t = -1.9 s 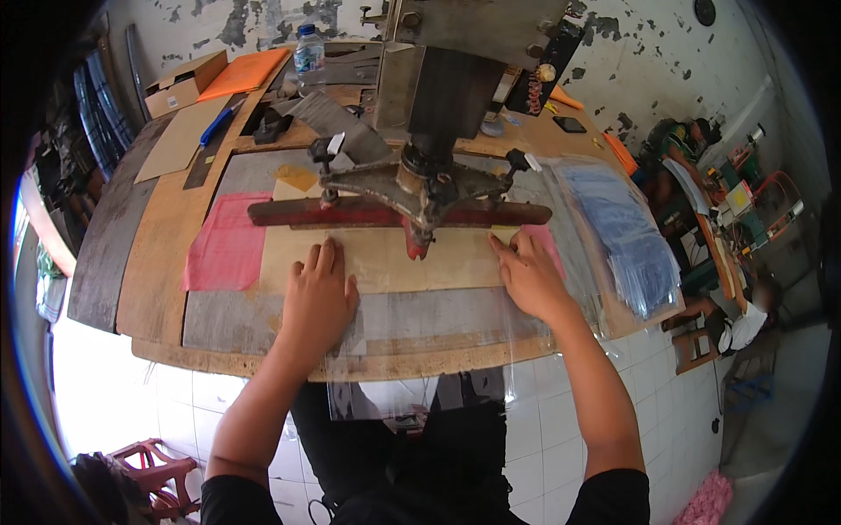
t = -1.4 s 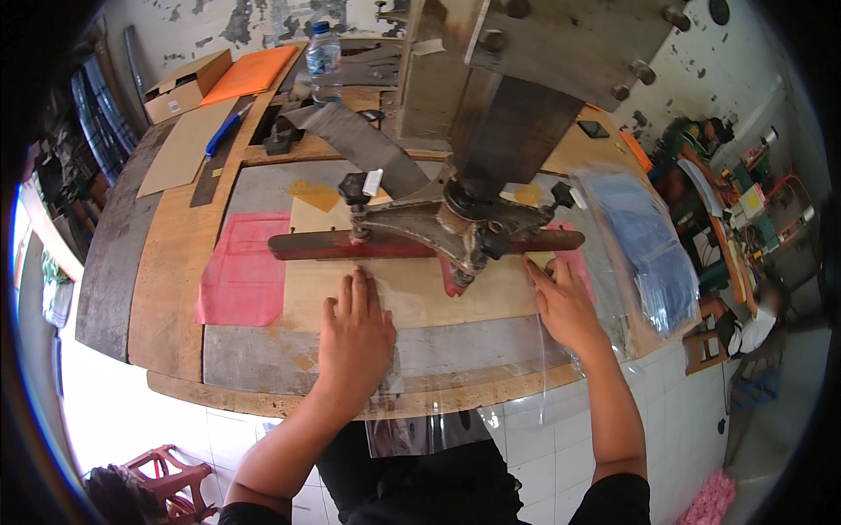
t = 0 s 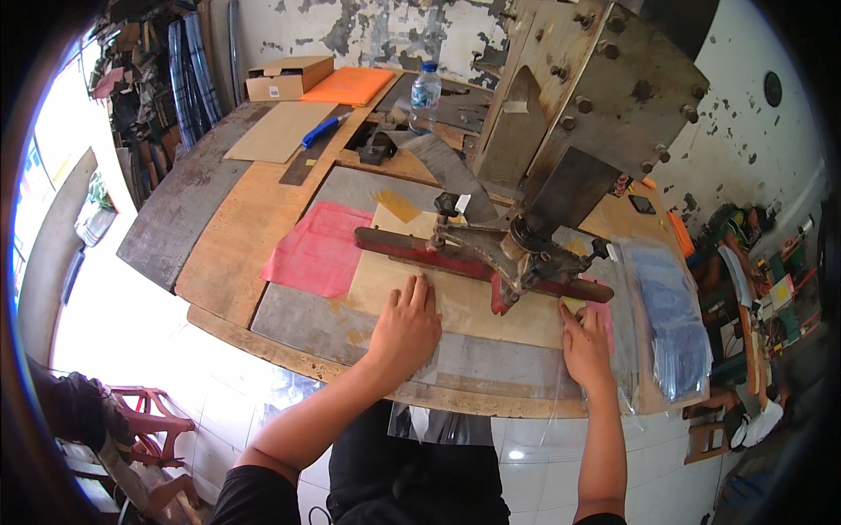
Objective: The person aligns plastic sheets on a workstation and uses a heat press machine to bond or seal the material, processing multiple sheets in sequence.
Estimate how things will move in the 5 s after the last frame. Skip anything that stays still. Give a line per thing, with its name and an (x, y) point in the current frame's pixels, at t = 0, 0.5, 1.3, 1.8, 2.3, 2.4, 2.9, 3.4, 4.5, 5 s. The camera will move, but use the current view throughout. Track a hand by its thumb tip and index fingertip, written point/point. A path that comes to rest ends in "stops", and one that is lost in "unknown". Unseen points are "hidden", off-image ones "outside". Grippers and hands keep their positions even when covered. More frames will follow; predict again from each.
clear plastic sheet: (481, 367) (477, 359) (477, 359) (477, 359) (477, 359) (477, 359) (477, 359) (477, 359) (501, 378) (499, 386)
left hand: (437, 318)/(427, 286) (355, 399)/(342, 367) (356, 382)/(333, 375) (356, 382)/(334, 374) (357, 382)/(336, 375) (358, 383)/(336, 375) (361, 383)/(336, 374) (352, 384)/(330, 372) (350, 393)/(335, 367) (470, 444)/(477, 420)
right hand: (570, 334)/(563, 303) (581, 417)/(590, 395) stops

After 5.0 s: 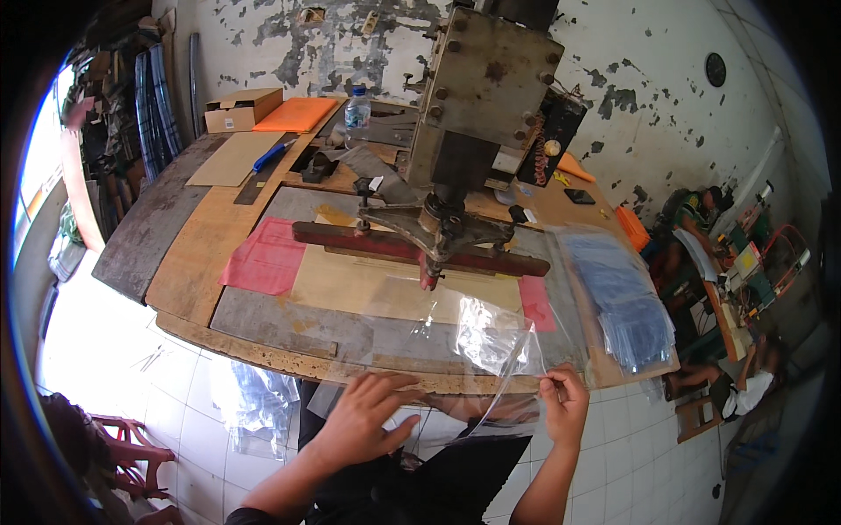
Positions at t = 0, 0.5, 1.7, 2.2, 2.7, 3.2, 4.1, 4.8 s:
clear plastic sheet: (440, 367) (431, 366) (428, 383) (425, 382) (425, 378) (389, 356) (323, 391) (369, 420)
left hand: (413, 419)/(415, 394) (487, 435)/(510, 394) (413, 379)/(392, 324) (396, 375)/(375, 324) (398, 376)/(376, 326) (444, 424)/(436, 369) (365, 421)/(353, 420) (275, 344)/(265, 351)
right hand: (541, 381)/(542, 380) (532, 422)/(533, 417) (549, 402)/(538, 401) (538, 389)/(529, 391) (537, 383)/(529, 386) (496, 377)/(493, 376) (418, 433)/(404, 398) (501, 429)/(487, 441)

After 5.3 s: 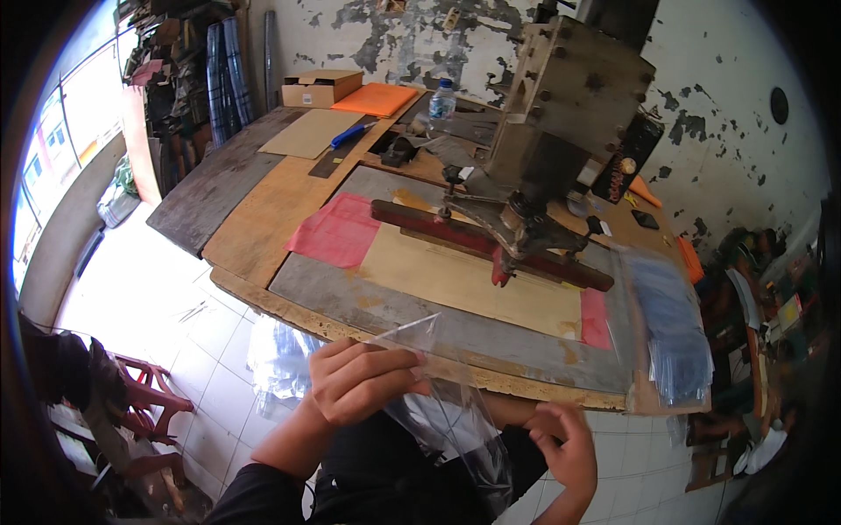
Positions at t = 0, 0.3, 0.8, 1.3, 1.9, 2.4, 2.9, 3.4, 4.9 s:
clear plastic sheet: (440, 407) (471, 430) (478, 441) (481, 442) (485, 440) (486, 441) (488, 426) (475, 413) (479, 392)
left hand: (426, 382)/(412, 368) (460, 425)/(461, 407) (473, 408)/(479, 389) (476, 403)/(466, 392) unknown
right hand: (531, 432)/(546, 411) (455, 439)/(464, 392) (490, 403)/(497, 386) (508, 389)/(511, 381) (517, 388)/(520, 381) (520, 388)/(521, 383) (548, 361)/(548, 359) (577, 359)/(575, 360) (589, 360)/(592, 340)

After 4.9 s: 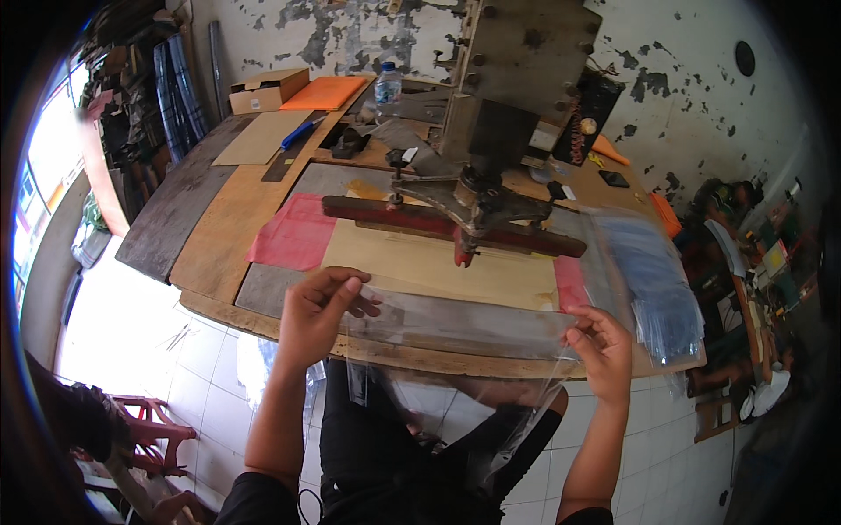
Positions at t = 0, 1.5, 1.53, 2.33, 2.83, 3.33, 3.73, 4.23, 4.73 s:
clear plastic sheet: (457, 381) (450, 373) (451, 373) (453, 374) (458, 376) (456, 382) (447, 398) (446, 382) (443, 377)
left hand: (357, 281)/(367, 282) (326, 284)/(337, 284) (326, 285)/(337, 284) (347, 287)/(359, 284) (358, 288)/(371, 286) (358, 287)/(367, 283) (353, 332)/(359, 328) stops
right hand: (570, 332)/(570, 311) (565, 331)/(567, 331) (566, 330)/(567, 329) (576, 313)/(574, 304) (575, 311)/(573, 307) (560, 327)/(564, 324) (540, 352)/(542, 350) (537, 370)/(539, 367) (532, 376)/(529, 376)

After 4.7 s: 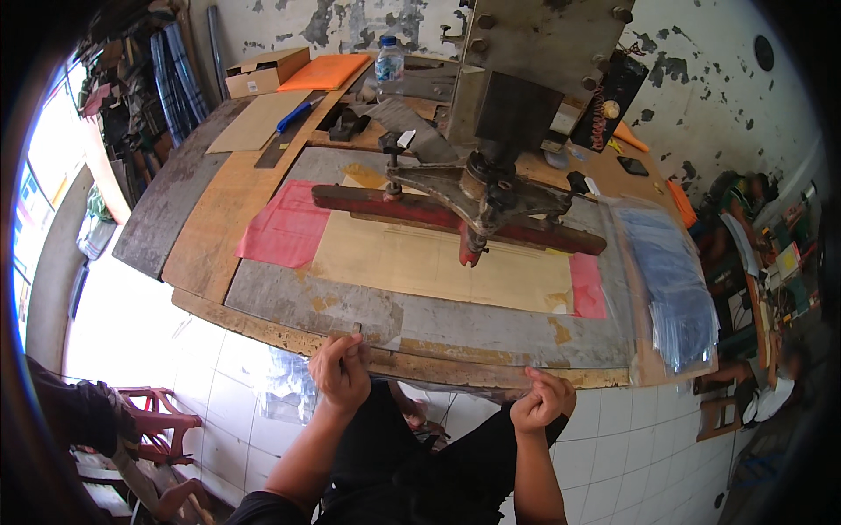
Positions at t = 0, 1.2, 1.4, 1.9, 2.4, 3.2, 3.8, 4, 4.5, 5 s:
clear plastic sheet: (444, 386) (460, 398) (460, 386) (459, 358) (453, 353) (453, 343) (455, 335) (458, 336) (465, 335) (465, 335)
left hand: (350, 339)/(354, 337) (356, 322)/(364, 310) (360, 311)/(366, 305) (386, 247)/(382, 240) (374, 267)/(382, 254) (381, 270)/(385, 254) (381, 258)/(386, 243) stops
right hand: (540, 384)/(538, 384) (588, 347)/(582, 343) (577, 338)/(574, 335) (541, 276)/(545, 272) (539, 289)/(537, 280) (545, 288)/(543, 277) (545, 279)/(544, 271) (549, 281)/(548, 272) (547, 276)/(545, 267) (546, 276)/(543, 265)

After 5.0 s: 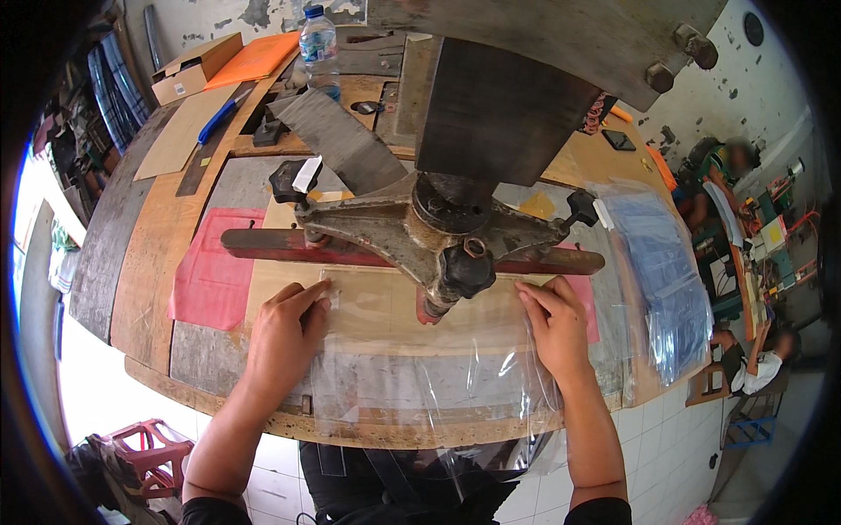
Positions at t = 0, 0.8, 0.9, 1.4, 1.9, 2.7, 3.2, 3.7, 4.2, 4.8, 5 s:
left hand: (322, 306)/(325, 285) (327, 306)/(332, 283) (327, 306)/(331, 284) (327, 306)/(331, 283) (329, 305)/(329, 281) (329, 307)/(331, 281) (290, 413)/(277, 383) (303, 414)/(271, 399) (306, 409)/(276, 398) stops
right hand: (527, 299)/(522, 285) (530, 297)/(527, 283) (530, 296)/(527, 282) (532, 296)/(528, 280) (532, 297)/(529, 280) (535, 302)/(532, 290) (586, 384)/(583, 366) (570, 419)/(598, 392) stops

